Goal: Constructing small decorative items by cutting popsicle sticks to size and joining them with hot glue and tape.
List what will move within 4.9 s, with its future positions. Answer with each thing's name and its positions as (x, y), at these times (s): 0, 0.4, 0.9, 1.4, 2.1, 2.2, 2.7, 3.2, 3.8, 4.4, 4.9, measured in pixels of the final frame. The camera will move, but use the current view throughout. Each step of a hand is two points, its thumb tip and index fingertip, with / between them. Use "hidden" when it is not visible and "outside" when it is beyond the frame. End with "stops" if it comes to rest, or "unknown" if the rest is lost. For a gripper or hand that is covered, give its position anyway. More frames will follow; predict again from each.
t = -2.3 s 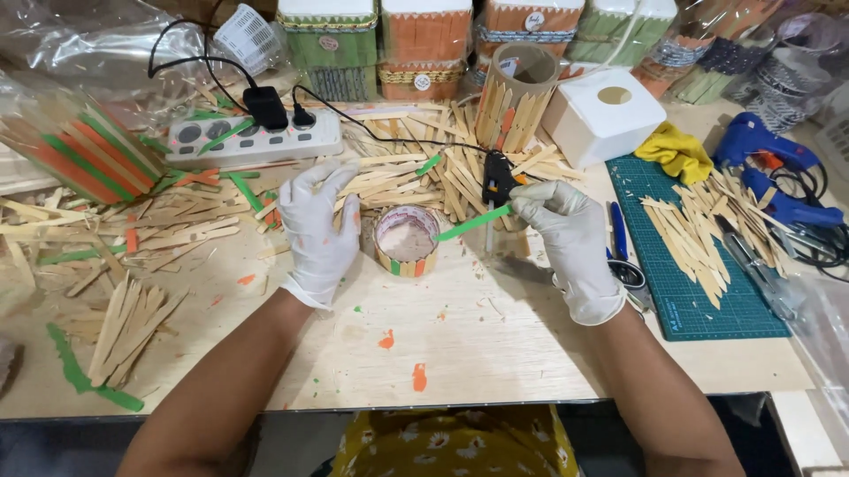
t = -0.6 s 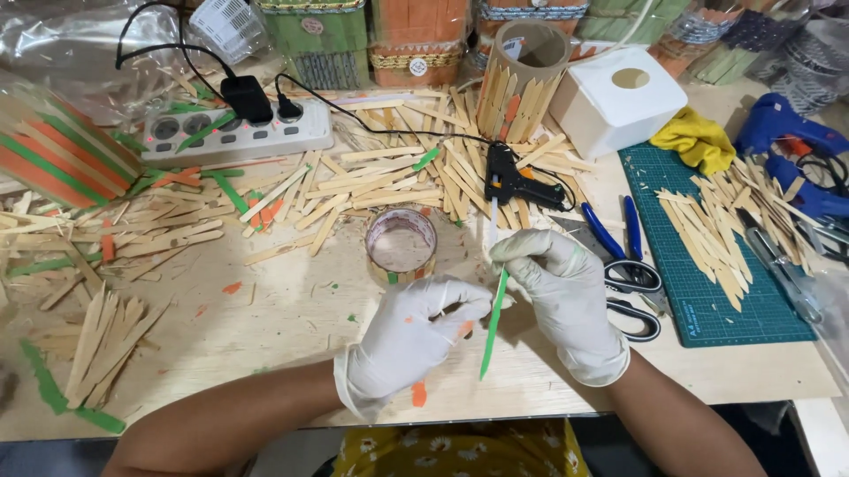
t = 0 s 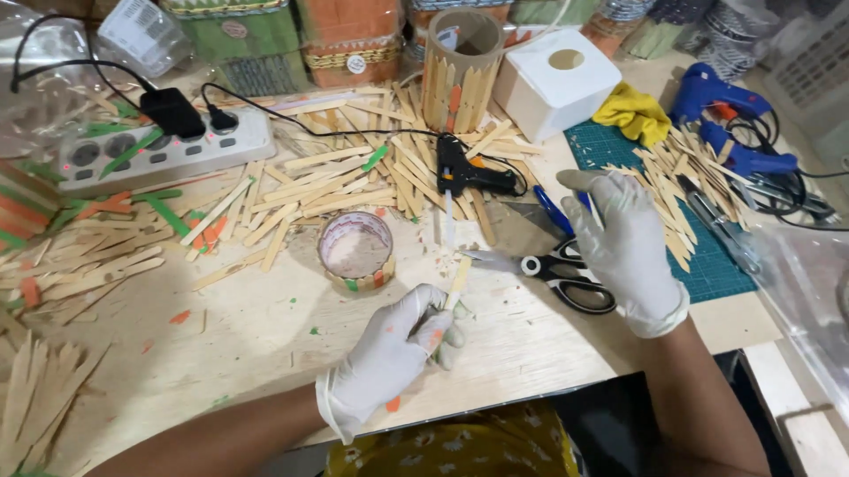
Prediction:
metal utility knife: (716, 223) (716, 223) (716, 223) (714, 208) (546, 295) (517, 314) (487, 310) (486, 306) (498, 305) (623, 242) (674, 204)
left hand: (446, 318)/(451, 325) (441, 325)/(463, 309) (451, 318)/(465, 326) (447, 313)/(462, 312) (432, 306)/(451, 316) (431, 299)/(456, 314) (433, 306)/(455, 320) (421, 329)/(449, 321) (429, 321)/(446, 334) (426, 343)/(454, 346) (437, 313)/(453, 322)
right hand: (568, 200)/(566, 180) (550, 221)/(569, 207) (580, 180)/(589, 182) (707, 234)/(738, 249) (565, 321)/(579, 301) (526, 347)/(546, 302) (497, 327)/(495, 294) (493, 328)/(498, 284) (508, 314)/(524, 284) (620, 246)/(639, 239) (675, 216)/(695, 217)

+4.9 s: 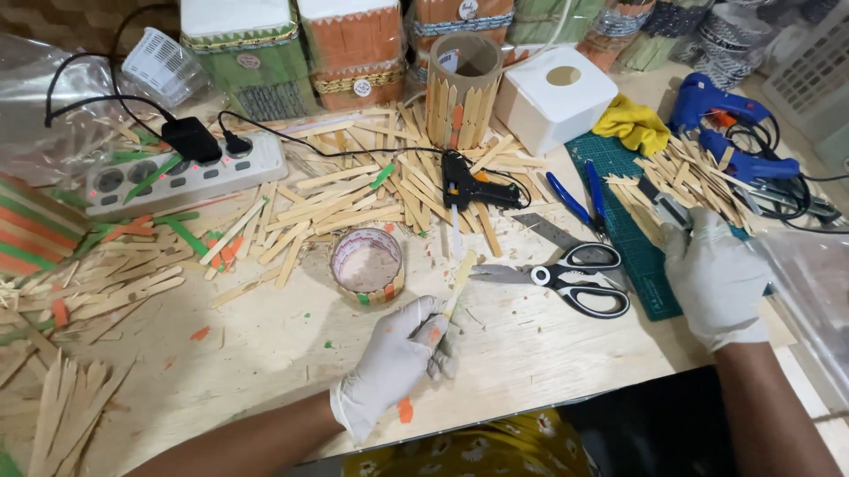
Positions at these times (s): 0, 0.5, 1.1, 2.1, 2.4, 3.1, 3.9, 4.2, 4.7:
green popsicle stick: (454, 294) (451, 288) (458, 291) (486, 273) (457, 287) (441, 284) (438, 280) (438, 282) (447, 291)
black and white scissors: (554, 277) (554, 277) (554, 277) (554, 277) (554, 277) (551, 280) (531, 202) (493, 235) (498, 234)
metal utility knife: (673, 211) (697, 215) stops
left hand: (443, 323)/(458, 332) (445, 316)/(454, 319) (442, 309)/(460, 309) (471, 284)/(465, 263) (465, 298)/(471, 294) (440, 283)/(451, 282) (444, 278)/(443, 271) (444, 283)/(436, 261) (462, 295)/(458, 277)
right hand: (674, 222)/(694, 222) (584, 234)/(589, 220) (471, 267)/(459, 275) (495, 252)/(477, 254) (470, 267)/(464, 247) (585, 302)/(578, 260) (491, 253)/(501, 221) (482, 274)/(478, 275) (490, 263)/(489, 273)

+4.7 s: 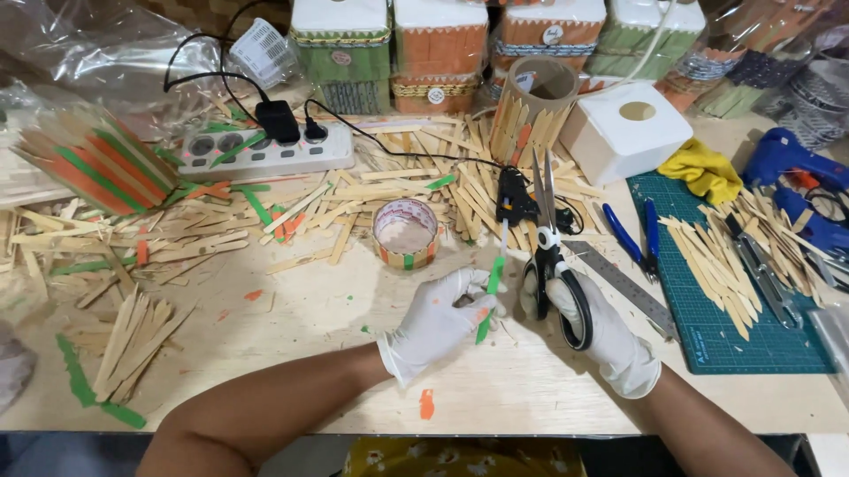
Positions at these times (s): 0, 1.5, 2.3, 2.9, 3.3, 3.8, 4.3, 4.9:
green popsicle stick: (490, 299) (472, 277) (480, 280) (482, 282) (483, 285) (465, 287) (458, 278) (471, 293)
black and white scissors: (552, 253) (524, 302) (517, 292) (518, 296) (518, 296) (524, 279) (523, 287) (513, 309)
left hand: (504, 306)/(503, 288) (477, 284)/(475, 246) (482, 289)/(480, 254) (484, 287)/(478, 258) (482, 287)/(478, 262) (470, 284)/(482, 272) (466, 272)/(481, 270) (481, 286)/(479, 261)
right hand: (536, 280)/(533, 290) (507, 327)/(524, 318) (508, 330)/(524, 322) (511, 327)/(522, 326) (499, 338)/(514, 314) (519, 316)/(528, 324) (511, 327)/(518, 325) (501, 344)/(516, 339)

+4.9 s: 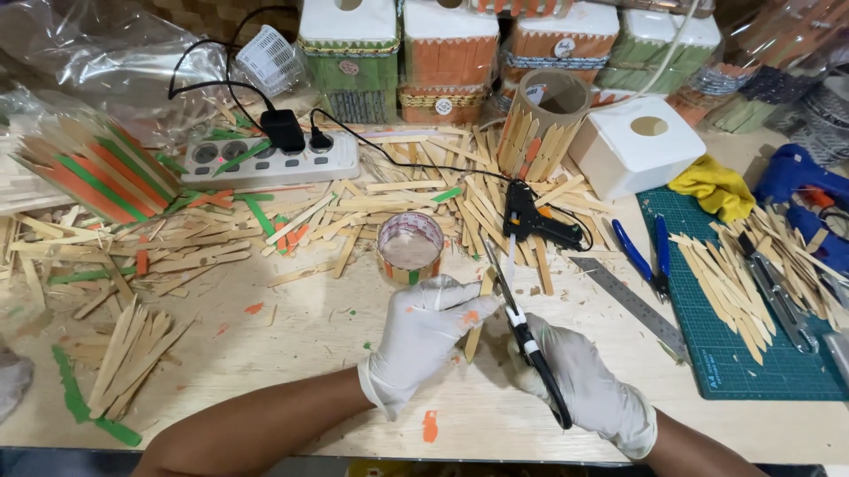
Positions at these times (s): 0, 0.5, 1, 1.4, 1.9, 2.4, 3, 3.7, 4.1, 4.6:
green popsicle stick: (480, 315) (481, 317) (481, 317) (484, 319) (483, 317) (478, 318) (485, 331) (504, 354) (527, 324) (529, 322)
black and white scissors: (523, 333) (519, 326) (519, 325) (520, 326) (520, 321) (589, 249) (597, 256) (580, 284) (625, 267) (617, 267)
left hand: (491, 308)/(489, 282) (496, 302)/(496, 304) (496, 306)/(492, 308) (498, 308)/(485, 319) (495, 306)/(492, 286) (498, 311)/(489, 300) (513, 328)/(496, 301) (512, 328)/(512, 325) (502, 325)/(509, 335) (504, 332)/(510, 339)
right hand: (510, 368)/(525, 362) (514, 364)/(518, 356) (515, 362)/(521, 356) (512, 358)/(523, 353) (518, 355)/(528, 352) (567, 277)/(585, 288) (560, 298)/(560, 299) (507, 334)/(526, 313) (552, 306)/(574, 287) (550, 307)/(568, 290)

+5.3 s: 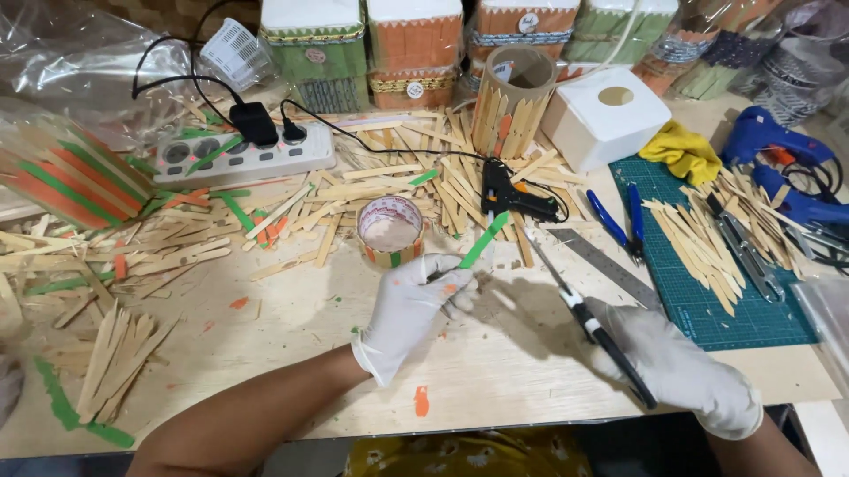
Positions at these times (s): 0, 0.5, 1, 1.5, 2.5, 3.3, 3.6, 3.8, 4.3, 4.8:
green popsicle stick: (478, 248) (484, 259) (487, 259) (485, 254) (476, 234) (470, 217) (460, 223) stops
tape roll decorated with sticks: (390, 232) (390, 232) (390, 232) (390, 232) (390, 232) (439, 214) (438, 215) (436, 219) (438, 221) (440, 227)
black and white scissors: (581, 311) (532, 319) (531, 315) (526, 314) (619, 291) stops
left hand: (467, 276)/(474, 268) (470, 286)/(482, 273) (465, 292)/(475, 269) (476, 285)/(476, 274) (496, 259)/(481, 247) (463, 246)/(452, 228) (461, 254)/(450, 227) (459, 254)/(451, 227) (462, 251)/(452, 225) (443, 237)/(440, 234)
right hand: (581, 354)/(596, 354) (533, 361)/(547, 340) (535, 354)/(562, 344) (528, 360)/(544, 337) (477, 266)/(488, 258) (495, 236)/(500, 224) (490, 241)/(494, 231) (490, 245)/(496, 236) stops

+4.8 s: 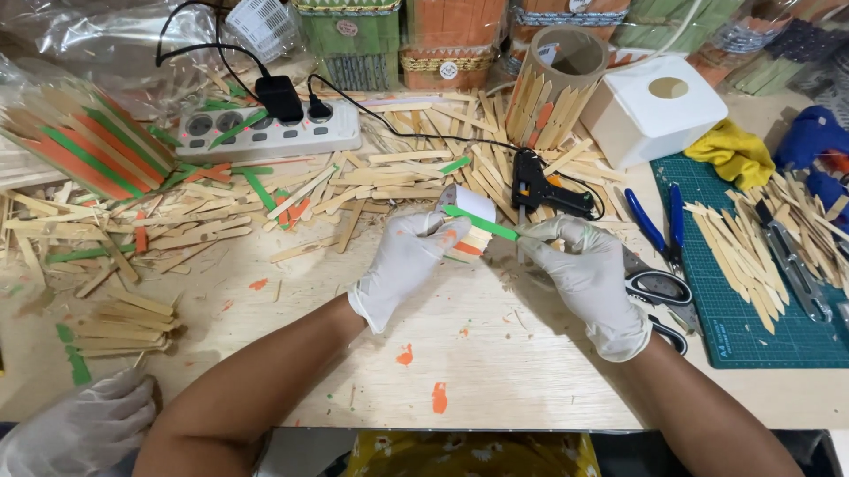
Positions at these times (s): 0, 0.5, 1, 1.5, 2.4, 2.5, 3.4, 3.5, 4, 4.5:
green popsicle stick: (483, 223) (519, 190) (481, 223) (482, 227) (486, 223) (485, 223) (485, 225) (484, 226) (480, 223) (483, 230)
left hand: (466, 231)/(462, 228) (466, 225)/(461, 223) (465, 237)/(459, 230) (473, 240)/(464, 234) (483, 256)/(477, 223) (474, 257)/(471, 215) (483, 246)/(477, 222) (479, 236)/(473, 221) (462, 229)/(458, 221) (461, 243)/(453, 234)
right hand: (510, 245)/(519, 239) (546, 212)/(554, 201) (520, 242)/(524, 232) (523, 244)/(529, 235) (516, 244)/(522, 234) (515, 244)/(522, 234) (517, 247)/(526, 236) (517, 246)/(524, 235) (500, 242)/(514, 216) (517, 244)/(527, 214)

